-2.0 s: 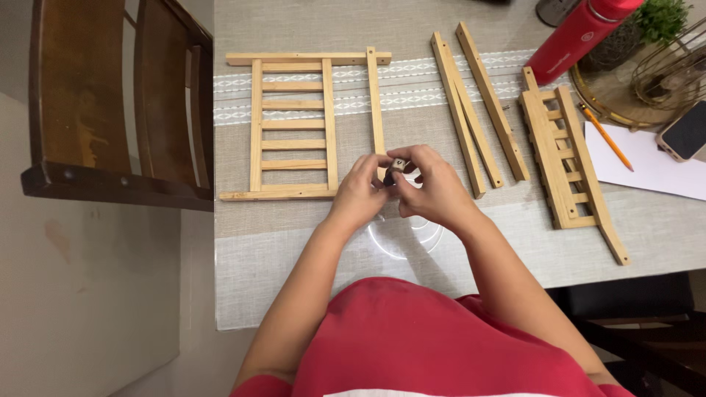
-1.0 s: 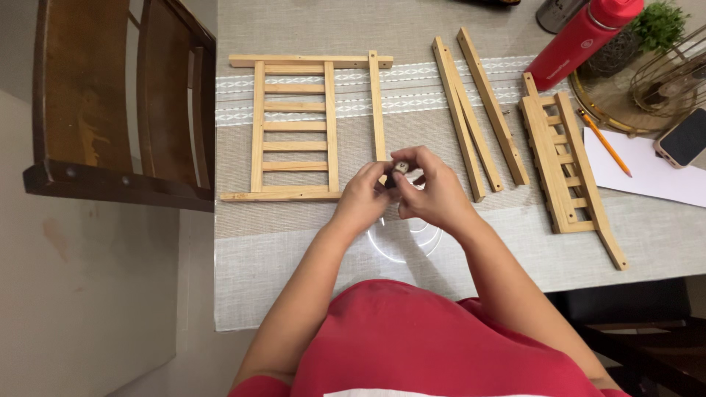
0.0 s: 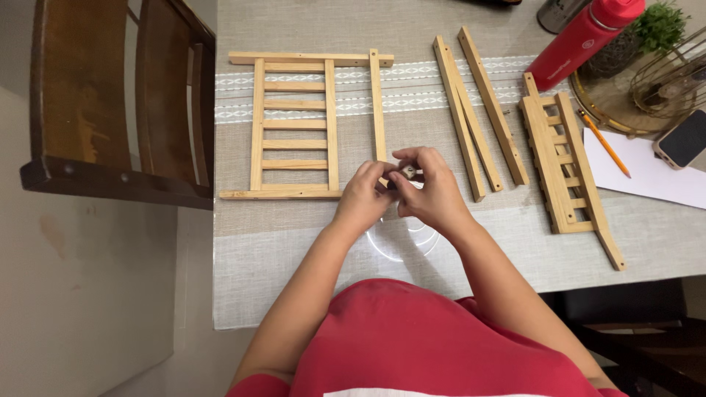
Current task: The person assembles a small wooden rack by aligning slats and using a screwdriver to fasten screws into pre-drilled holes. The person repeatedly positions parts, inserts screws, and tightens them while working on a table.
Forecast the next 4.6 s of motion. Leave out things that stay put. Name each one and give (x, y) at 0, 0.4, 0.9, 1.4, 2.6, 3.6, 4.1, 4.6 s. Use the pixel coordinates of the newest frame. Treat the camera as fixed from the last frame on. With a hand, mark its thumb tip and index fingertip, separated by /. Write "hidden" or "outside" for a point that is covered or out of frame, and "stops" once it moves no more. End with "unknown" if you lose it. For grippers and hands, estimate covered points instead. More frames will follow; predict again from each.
black-handled screwdriver: (403, 175) (392, 175) (400, 176) (425, 166) (424, 165) (437, 175) stops
left hand: (395, 189)/(395, 170) (393, 185)/(386, 176) (394, 191)/(395, 172) (389, 204)/(385, 187) (390, 202)/(385, 178) stops
right hand: (391, 177)/(397, 156) (388, 183)/(402, 162) (391, 183)/(398, 161) (427, 166)/(432, 146) (406, 188)/(407, 177) (395, 192)/(395, 188) (396, 188)/(400, 184) (463, 165)/(463, 163)

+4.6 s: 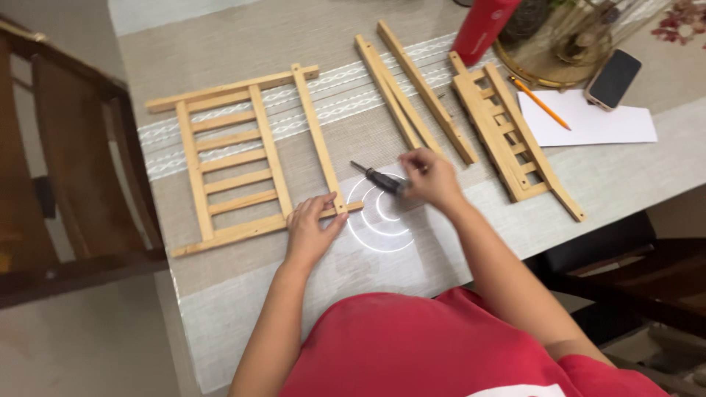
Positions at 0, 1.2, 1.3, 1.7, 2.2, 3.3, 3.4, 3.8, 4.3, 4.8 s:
black-handled screwdriver: (381, 180) (381, 180) (383, 179) (382, 182) (343, 107) (357, 178) (356, 182) (371, 179) (391, 195) (362, 215)
slatted wooden rack frame with crossbar: (244, 158) (249, 161) (247, 165) (240, 191) (237, 196) (262, 137) (266, 134) (269, 143) (270, 149) (268, 152)
left hand: (345, 217)/(334, 197) (350, 223)/(338, 207) (349, 227)/(336, 215) (312, 269)/(298, 259) (260, 266)/(194, 282) (188, 156)/(179, 123) (193, 150)/(188, 120) (270, 167)/(250, 141) (353, 249)/(334, 207) (354, 250)/(334, 208)
right hand: (405, 166)/(404, 163) (415, 169)/(413, 159) (394, 194)/(392, 172) (392, 191)/(392, 171) (345, 120)/(350, 126) (368, 190)/(363, 197) (365, 193)/(362, 202) (380, 190)/(373, 195) (403, 199)/(402, 187) (365, 221)/(366, 205)

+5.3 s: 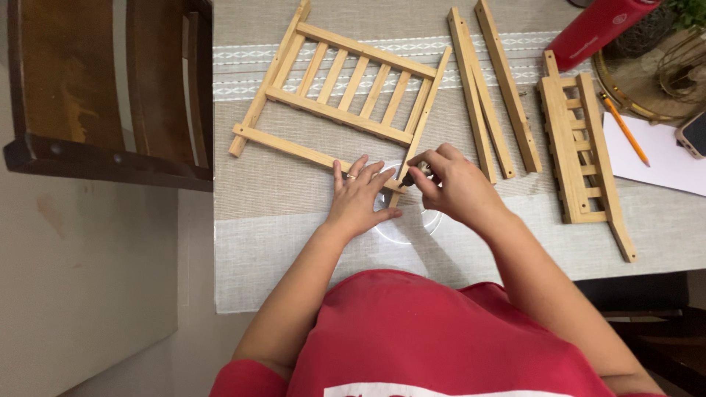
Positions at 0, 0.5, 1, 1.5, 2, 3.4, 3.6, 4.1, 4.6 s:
left hand: (401, 217)/(392, 170) (400, 216)/(392, 171) (416, 179)/(424, 159) (421, 183)/(416, 165) (419, 182)/(409, 164) (417, 180)/(411, 168) (415, 188)/(395, 176) (409, 184)/(409, 170) (414, 194)/(420, 169)
right hand: (412, 175)/(413, 166) (416, 184)/(405, 173) (424, 184)/(416, 163) (414, 175)/(421, 162) (414, 175)/(418, 165) (408, 173)/(426, 167) (407, 193)/(402, 179) (407, 177)/(421, 164) (423, 188)/(408, 172)

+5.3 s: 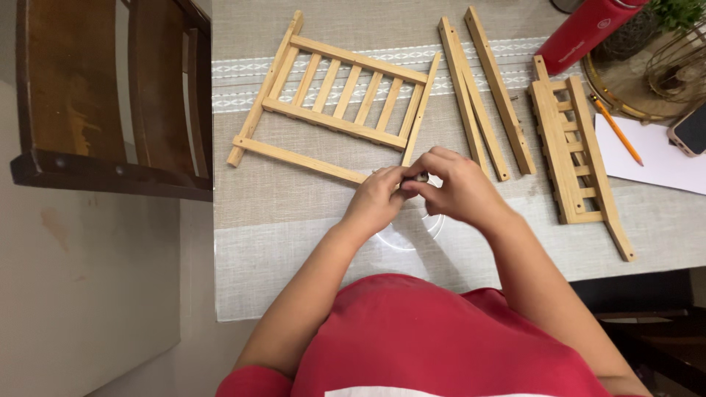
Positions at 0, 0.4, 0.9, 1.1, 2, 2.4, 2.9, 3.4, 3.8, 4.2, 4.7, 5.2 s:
right hand: (410, 187)/(413, 174) (411, 187)/(413, 174) (403, 185)/(412, 166) (411, 188)/(406, 174) (417, 182)/(417, 171) (416, 188)/(411, 168) (423, 199)/(409, 185) (420, 190)/(415, 179) (414, 178)/(424, 166) (408, 176)/(418, 159) (417, 186)/(407, 164) (418, 183)/(407, 165)

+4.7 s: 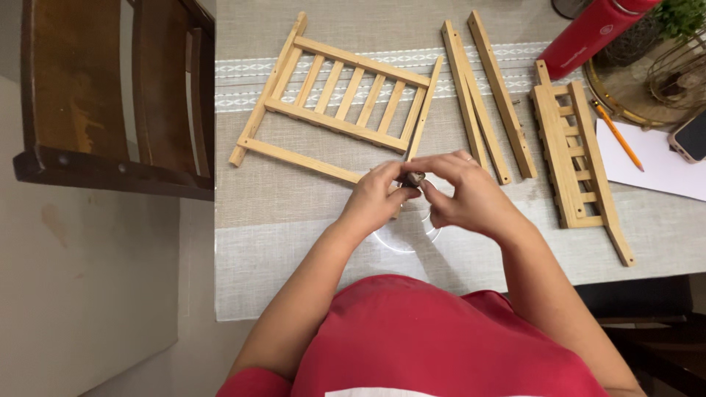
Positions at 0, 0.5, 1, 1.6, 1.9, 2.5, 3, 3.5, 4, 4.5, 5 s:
right hand: (419, 187)/(409, 166) (419, 185)/(409, 167) (417, 172)/(419, 160) (418, 179)/(413, 165) (417, 173)/(417, 159) (415, 178)/(412, 157) (422, 175)/(417, 154) (422, 171)/(414, 154) (418, 174)/(416, 153) (422, 172)/(418, 153) (418, 178)/(414, 156)

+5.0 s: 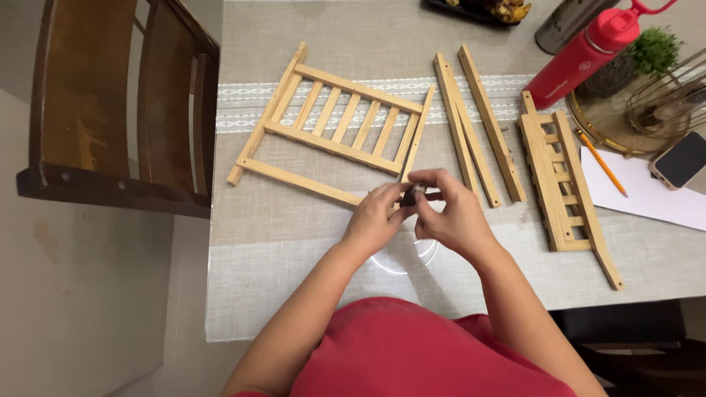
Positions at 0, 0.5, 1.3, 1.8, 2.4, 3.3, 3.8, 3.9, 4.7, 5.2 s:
left hand: (412, 209)/(407, 186) (412, 212)/(411, 188) (413, 210)/(406, 193) (414, 207)/(405, 191) (394, 223)/(390, 199) (395, 225)/(390, 202) (395, 225)/(390, 202) (396, 226)/(391, 202) (412, 210)/(402, 192) (411, 218)/(411, 197)

